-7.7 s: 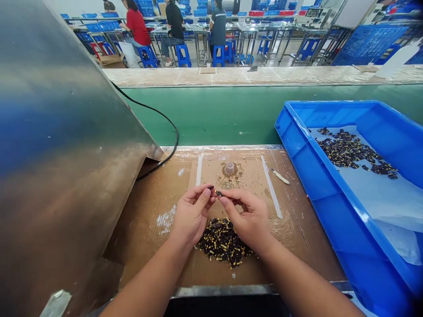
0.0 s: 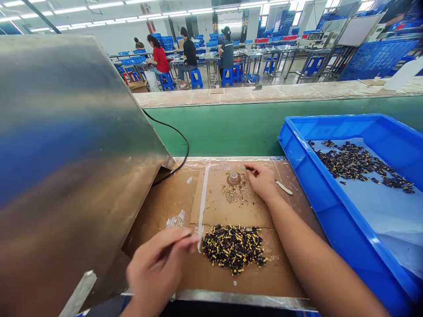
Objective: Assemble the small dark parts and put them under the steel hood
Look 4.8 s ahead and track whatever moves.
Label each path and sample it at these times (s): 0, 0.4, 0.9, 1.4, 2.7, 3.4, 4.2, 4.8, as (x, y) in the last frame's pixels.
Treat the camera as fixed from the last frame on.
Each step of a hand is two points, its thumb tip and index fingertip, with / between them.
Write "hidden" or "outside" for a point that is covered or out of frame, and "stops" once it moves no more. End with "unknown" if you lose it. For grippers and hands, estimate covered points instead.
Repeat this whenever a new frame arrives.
small dark part with yellow tips: (246, 167) (248, 170) (246, 171) (233, 171) (234, 171) (239, 166) (229, 192) (230, 193)
left hand: (189, 233)/(190, 228) (222, 187)/(218, 186) (216, 188)/(218, 185) (217, 190)/(218, 183) (216, 191)/(219, 186) (214, 186)/(215, 186) (221, 190)/(218, 189) (220, 190)/(221, 190)
right hand: (248, 171)/(243, 166) (249, 171)/(247, 172) (248, 172)/(244, 170) (237, 171)/(233, 169) (236, 172)/(234, 170) (244, 167)/(242, 166) (230, 192)/(233, 193) (233, 192)/(233, 191)

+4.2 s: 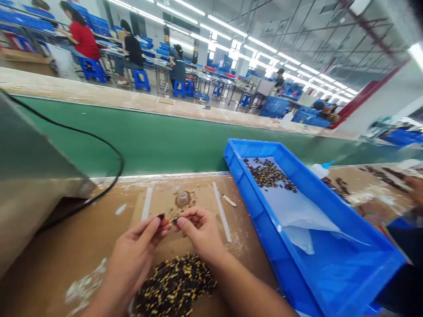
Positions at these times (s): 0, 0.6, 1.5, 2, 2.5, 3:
small dark cap piece: (161, 217) (163, 220) (163, 219) (161, 222) (165, 222) (168, 222)
left hand: (166, 221)/(163, 218) (164, 221)/(165, 219) (162, 222)/(161, 219) (159, 225)/(162, 224) (162, 227)/(162, 224) (166, 228)/(169, 225)
right hand: (176, 222)/(180, 221) (180, 220)/(180, 218) (176, 228)/(175, 219) (173, 232)/(167, 224) (175, 230)/(169, 223) (178, 230)/(170, 225)

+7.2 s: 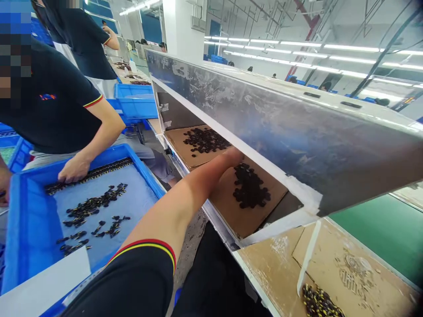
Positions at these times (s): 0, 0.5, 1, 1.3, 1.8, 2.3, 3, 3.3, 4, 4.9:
small dark part with yellow tips: hidden hidden (391, 276) (389, 279) (386, 270) (391, 272) (377, 265) (377, 265) (382, 267) (399, 278)

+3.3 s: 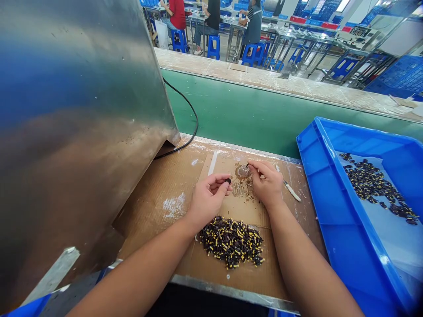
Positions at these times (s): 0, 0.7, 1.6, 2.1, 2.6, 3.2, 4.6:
small dark cap piece: (228, 180) (228, 180) (230, 179) (234, 185) (234, 183) (234, 184) (239, 187)
small dark part with yellow tips: (247, 166) (251, 164) (259, 166) (250, 188) (253, 192) (243, 191) (240, 192)
left hand: (231, 183)/(231, 177) (230, 183)/(230, 177) (232, 184)/(231, 177) (235, 190)/(235, 185) (235, 187)/(232, 187) (234, 189)/(233, 185) (236, 194)/(236, 189)
right hand: (252, 167)/(247, 162) (255, 166)/(251, 162) (264, 166)/(263, 165) (254, 185)/(252, 187) (257, 189)/(255, 190) (246, 201)/(246, 191) (247, 200)/(242, 195)

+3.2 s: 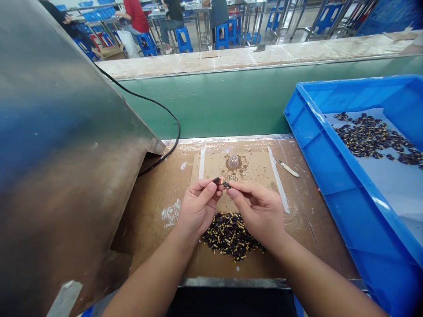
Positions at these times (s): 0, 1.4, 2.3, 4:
right hand: (232, 194)/(227, 185) (233, 193)/(225, 190) (234, 194)/(228, 191) (229, 197)/(224, 194)

